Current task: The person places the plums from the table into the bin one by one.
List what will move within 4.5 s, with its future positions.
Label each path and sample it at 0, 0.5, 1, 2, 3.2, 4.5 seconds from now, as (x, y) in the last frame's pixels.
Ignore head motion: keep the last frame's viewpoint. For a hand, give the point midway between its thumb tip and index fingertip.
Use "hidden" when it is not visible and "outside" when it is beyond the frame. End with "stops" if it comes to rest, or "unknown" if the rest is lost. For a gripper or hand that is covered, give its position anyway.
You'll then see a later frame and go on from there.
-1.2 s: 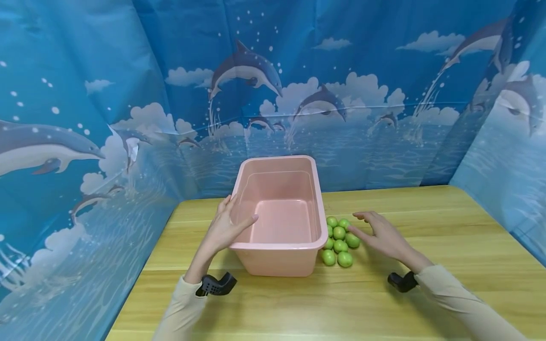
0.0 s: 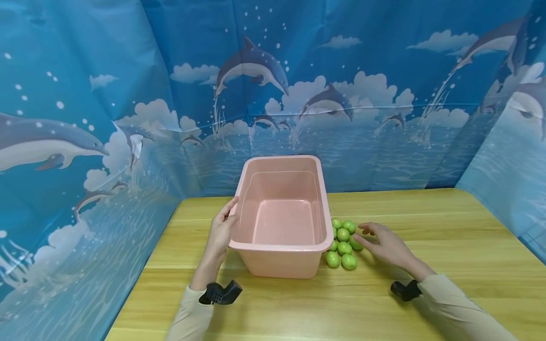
green plum: (357, 242) (357, 241) (357, 241) (358, 242) (362, 232) (362, 205)
right hand: (365, 231) (363, 236) (362, 237) (363, 239) (368, 230) (366, 202)

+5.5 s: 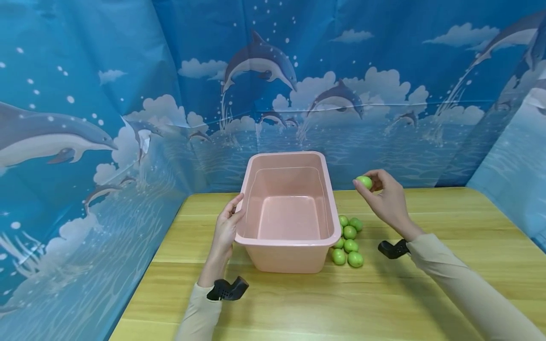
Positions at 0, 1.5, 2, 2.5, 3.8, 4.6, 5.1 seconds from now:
green plum: (364, 183) (337, 165) (324, 166) (317, 163) (264, 199) stops
right hand: (368, 182) (343, 163) (330, 163) (324, 162) (322, 161) (339, 166) (347, 179)

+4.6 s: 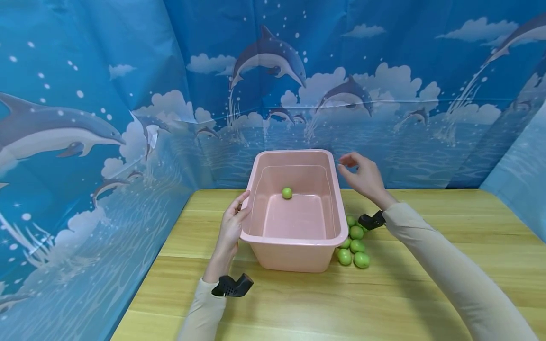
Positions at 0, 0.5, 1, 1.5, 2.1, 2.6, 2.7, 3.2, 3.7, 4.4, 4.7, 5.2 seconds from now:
green plum: (363, 227) (363, 227) (363, 227) (363, 227) (363, 227) (365, 226) (365, 226) (366, 226) (367, 226) (368, 217) (368, 212) (366, 207)
right hand: (347, 164) (355, 177) (361, 193) (365, 207) (367, 217) (368, 220) (368, 221) (371, 221) (372, 222) (374, 214) (373, 210) (372, 205)

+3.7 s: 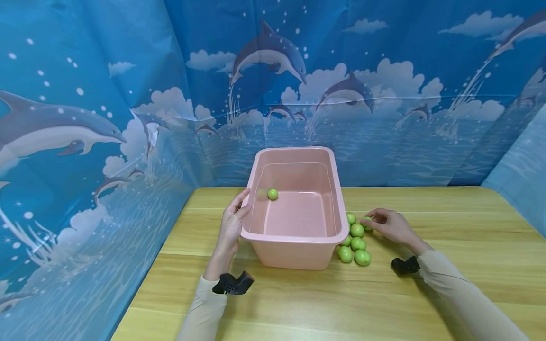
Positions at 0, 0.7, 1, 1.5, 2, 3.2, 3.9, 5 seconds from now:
green plum: (368, 224) (369, 215) (368, 210) (366, 205) (365, 201) (357, 180) (350, 166) (329, 153)
right hand: (373, 219) (375, 211) (374, 208) (373, 203) (372, 200) (364, 181) (357, 166) (338, 155)

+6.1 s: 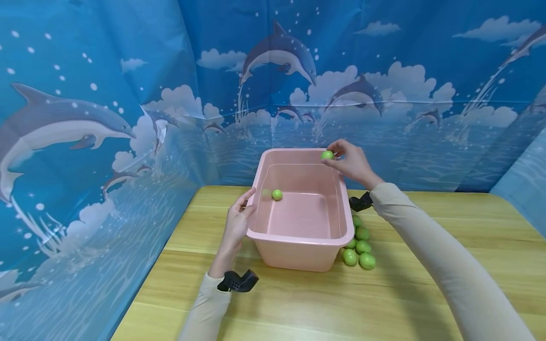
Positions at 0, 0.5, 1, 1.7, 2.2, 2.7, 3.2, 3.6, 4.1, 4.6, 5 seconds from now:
green plum: (328, 156) (300, 192) stops
right hand: (334, 156) (335, 156) (344, 158) (364, 164) (371, 183) (372, 214) (369, 244) (370, 253) (372, 256) (374, 260) (375, 263)

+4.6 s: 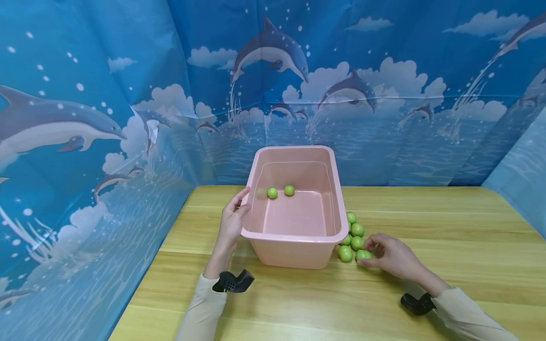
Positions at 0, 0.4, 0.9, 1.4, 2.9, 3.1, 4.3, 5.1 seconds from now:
green plum: (363, 257) (365, 259) (365, 261) (366, 261) (368, 230) (369, 223) (362, 185) (349, 164)
right hand: (368, 256) (370, 258) (370, 260) (370, 260) (371, 227) (372, 220) (368, 183) (355, 162)

